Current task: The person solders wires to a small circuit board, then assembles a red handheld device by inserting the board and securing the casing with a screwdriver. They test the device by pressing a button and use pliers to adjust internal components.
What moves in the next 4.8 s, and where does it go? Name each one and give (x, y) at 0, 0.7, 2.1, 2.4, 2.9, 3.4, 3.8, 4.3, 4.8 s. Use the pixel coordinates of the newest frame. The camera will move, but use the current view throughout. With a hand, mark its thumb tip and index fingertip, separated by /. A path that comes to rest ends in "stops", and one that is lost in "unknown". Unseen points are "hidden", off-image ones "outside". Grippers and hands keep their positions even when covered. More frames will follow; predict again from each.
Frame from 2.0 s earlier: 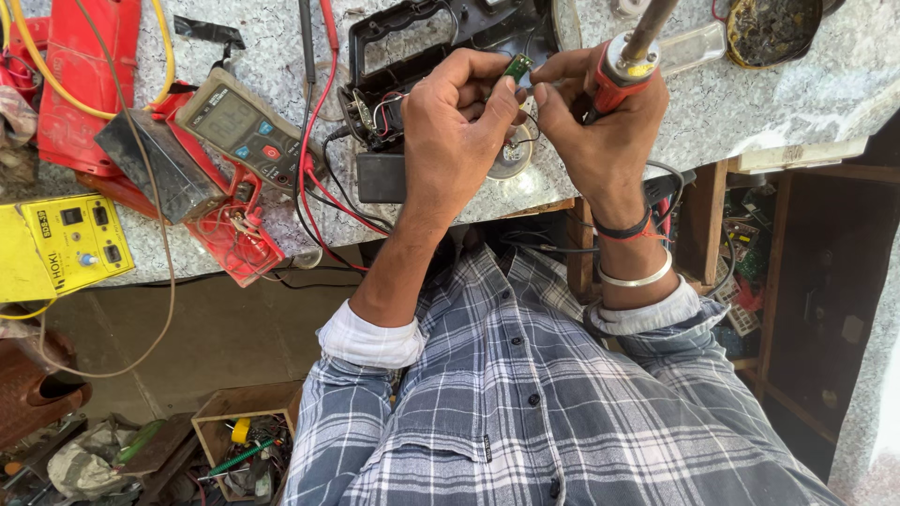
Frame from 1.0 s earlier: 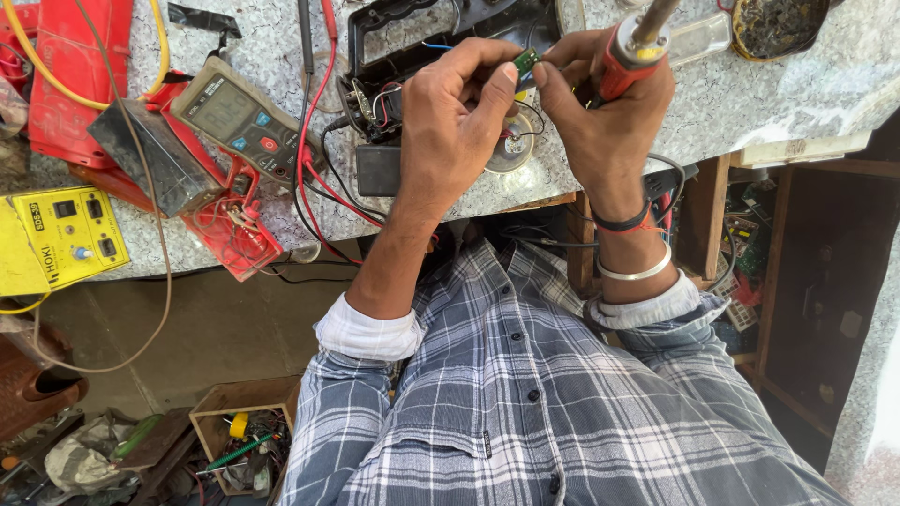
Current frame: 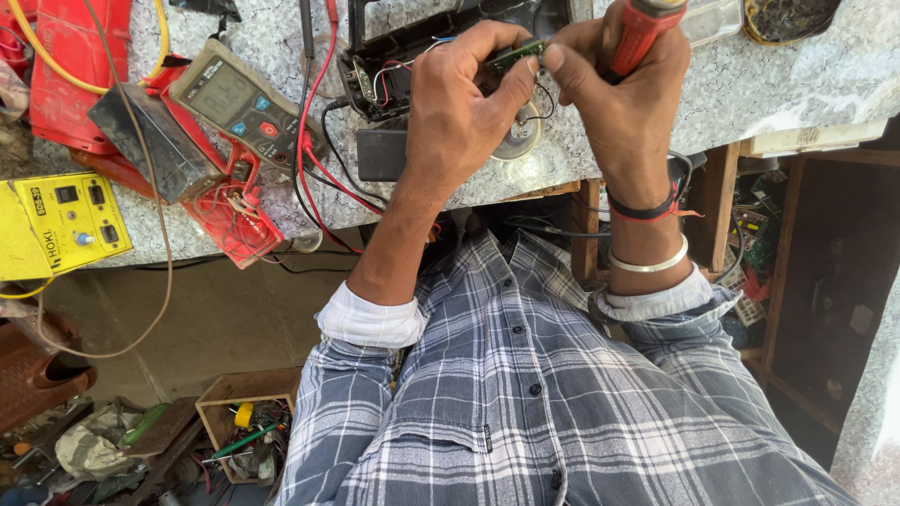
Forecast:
red-handled soldering iron: (651, 14) (731, 124) (643, 109) (644, 107) (643, 107) (858, 40) (895, 20) outside outside
small green circuit board: (516, 55) (503, 34) (502, 34) (503, 33) (503, 32) (504, 33) (505, 36) (504, 40) (466, 45)
left hand: (538, 61)/(531, 50) (514, 44)/(520, 52) (517, 44)/(529, 24) (516, 44)/(526, 18) (518, 41)/(527, 24) (514, 36)/(518, 49) (521, 37)/(519, 55) (526, 42)/(520, 56) (481, 46)/(481, 34)
right hand: (553, 46)/(604, 58) (765, 139)/(702, 136) (647, 139)/(661, 108) (648, 137)/(664, 108) (648, 139)/(664, 109) (830, 100)/(837, 75) outside outside outside

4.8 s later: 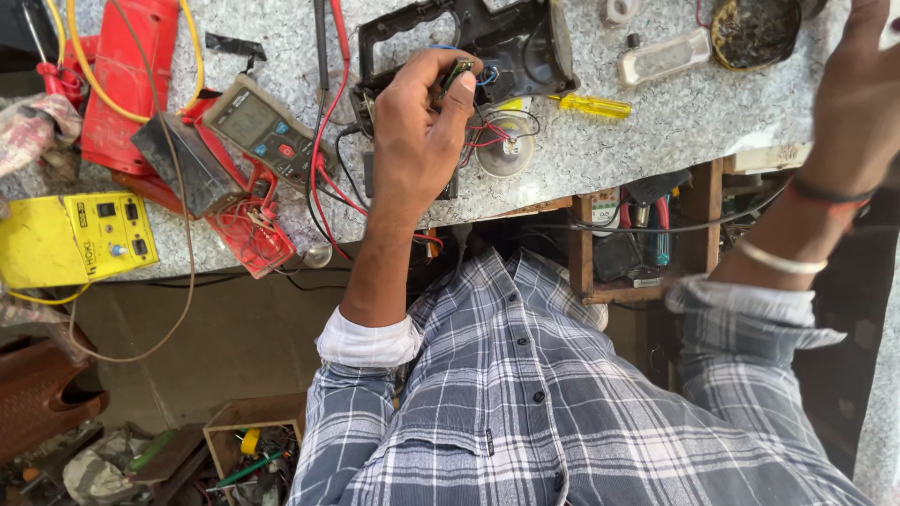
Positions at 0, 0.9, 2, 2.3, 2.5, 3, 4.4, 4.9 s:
red-handled soldering iron: (858, 26) (784, 33) (784, 33) (784, 33) (784, 33) (784, 33) hidden hidden
small green circuit board: (458, 73) (476, 129) (533, 73) (534, 69) (534, 69) (527, 85) (526, 96) (527, 97)
left hand: (471, 73)/(472, 64) (465, 140)/(437, 81) (482, 52)/(484, 42) (482, 64)/(475, 39) (484, 73)/(467, 33) (479, 74)/(464, 50) (522, 89)/(519, 76) (523, 97)/(518, 80)
right hand: (834, 19)/outside (483, 157)/(473, 98) (548, 91)/(559, 71) (550, 86)/(560, 59) (548, 88)/(559, 61) (543, 103)/(549, 70) (536, 100)/(543, 89) (535, 98)/(542, 91)

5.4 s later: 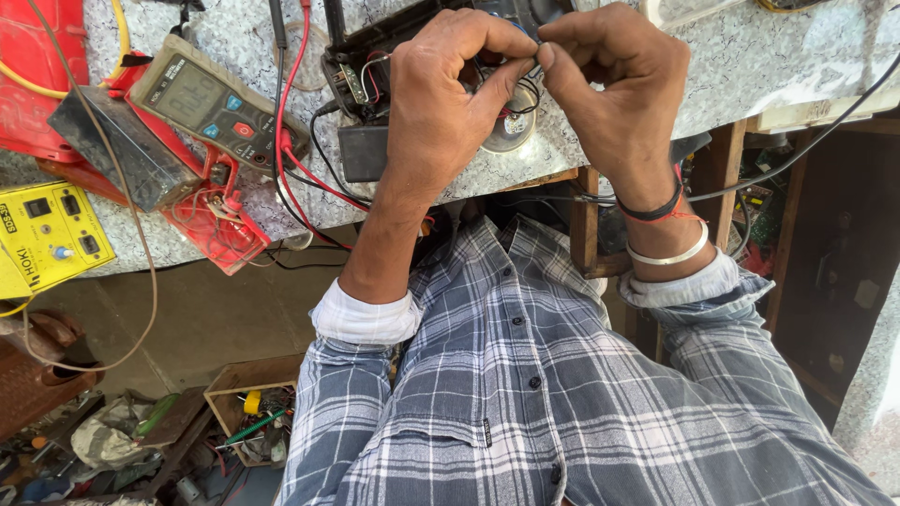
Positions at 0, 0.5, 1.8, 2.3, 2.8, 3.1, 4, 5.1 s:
red-handled soldering iron: hidden hidden hidden hidden hidden outside (700, 129) (671, 120)
small green circuit board: (534, 62) (532, 57) (522, 76) (516, 59) (511, 53) stops
left hand: (533, 58)/(524, 45) (533, 51)/(527, 26) (528, 66)/(521, 38) (510, 52)/(506, 31) (509, 45)/(503, 20) stops

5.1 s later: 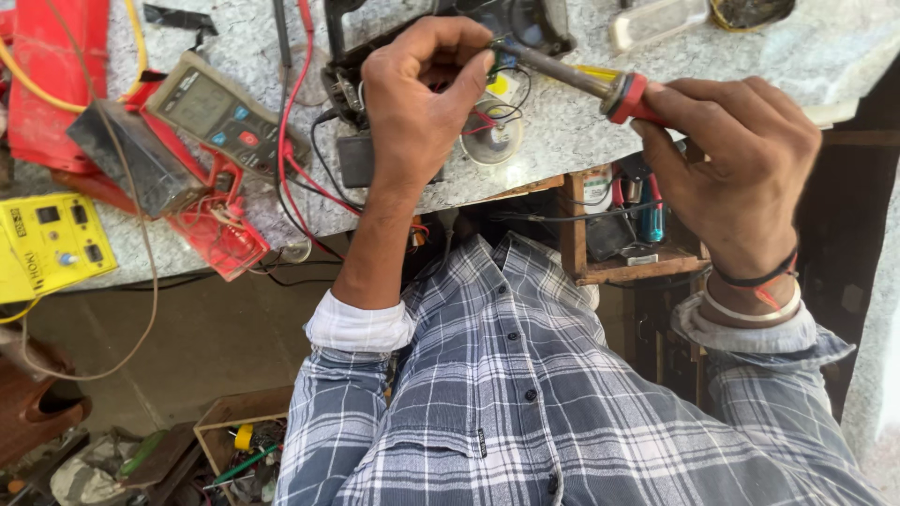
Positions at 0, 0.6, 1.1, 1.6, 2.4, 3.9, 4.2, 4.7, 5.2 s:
red-handled soldering iron: (631, 98) (621, 107) outside (874, 20) stops
small green circuit board: (494, 59) (491, 61) (486, 54) (486, 44) (472, 48) (425, 36) (427, 33) (438, 51) (440, 46)
open black torch casing half: (443, 17) (443, 17) (443, 17) (443, 17) (443, 17) (465, 20) stops
left hand: (487, 55)/(483, 34) (485, 51)/(479, 34) (481, 49)/(472, 34) (485, 48)/(473, 33) (469, 58)/(464, 30) (431, 46)/(415, 22) (434, 43)/(415, 20) (449, 53)/(432, 27) (448, 58)/(421, 19)
right hand: (649, 121)/(658, 102) (635, 125)/(644, 106) (885, 64)/outside outside (503, 59)/(499, 36) (532, 61)/outside (533, 83)/outside (542, 70)/outside (549, 67)/outside

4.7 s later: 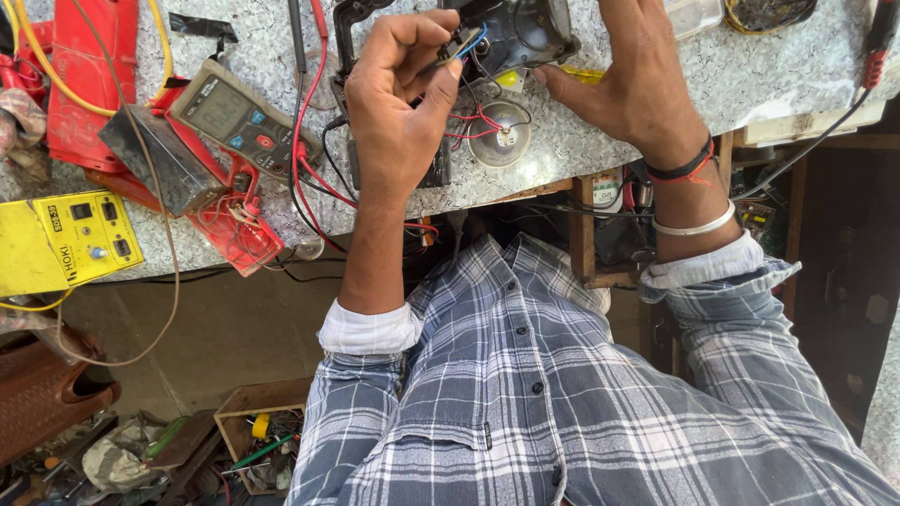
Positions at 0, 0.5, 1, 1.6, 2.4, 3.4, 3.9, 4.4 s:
small green circuit board: (444, 59) (447, 53) (446, 58) (455, 68) (482, 60) (484, 53) (487, 63) (489, 66)
silver cone reflector: (499, 134) (499, 134) (511, 147) (519, 135) (503, 137) stops
left hand: (456, 60)/(439, 36) (455, 65)/(429, 28) (459, 68)/(437, 24) (464, 76)/(445, 40) (480, 73)/(465, 49) (465, 68)/(464, 31) (472, 69)/(471, 43) (482, 72)/(476, 48)
right hand: (550, 75)/outside (556, 74)/outside (510, 111)/(519, 102) (534, 75)/(525, 115) (508, 82)/(505, 45) (511, 48)/(511, 40) (509, 74)/(512, 45) (520, 72)/(519, 42)

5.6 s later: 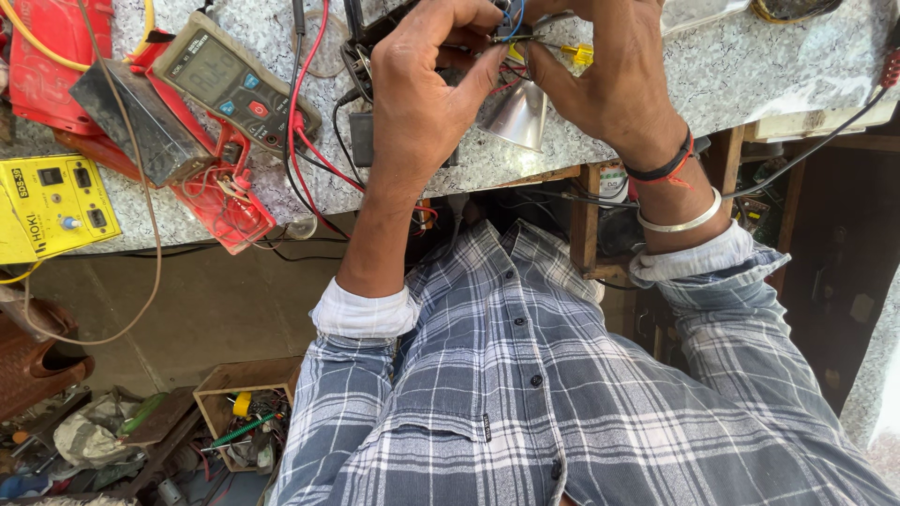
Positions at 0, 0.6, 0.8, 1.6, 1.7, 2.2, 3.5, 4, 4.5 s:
small green circuit board: (509, 39) (507, 39) (509, 40) (511, 41) (510, 38) (501, 51) (481, 63) (487, 55) (509, 134)
left hand: (506, 44)/(495, 15) (506, 52)/(488, 28) (509, 49)/(489, 34) (505, 53)/(488, 24) (504, 53)/(487, 21) (506, 60)/(487, 32) (446, 67)/(464, 2) (465, 55)/(471, 26) (693, 339)/(566, 166)
right hand: (547, 51)/(547, 17) (541, 48)/(553, 5) (538, 45)/(553, 9) (529, 37)/outside (530, 40)/outside (527, 47)/outside unknown

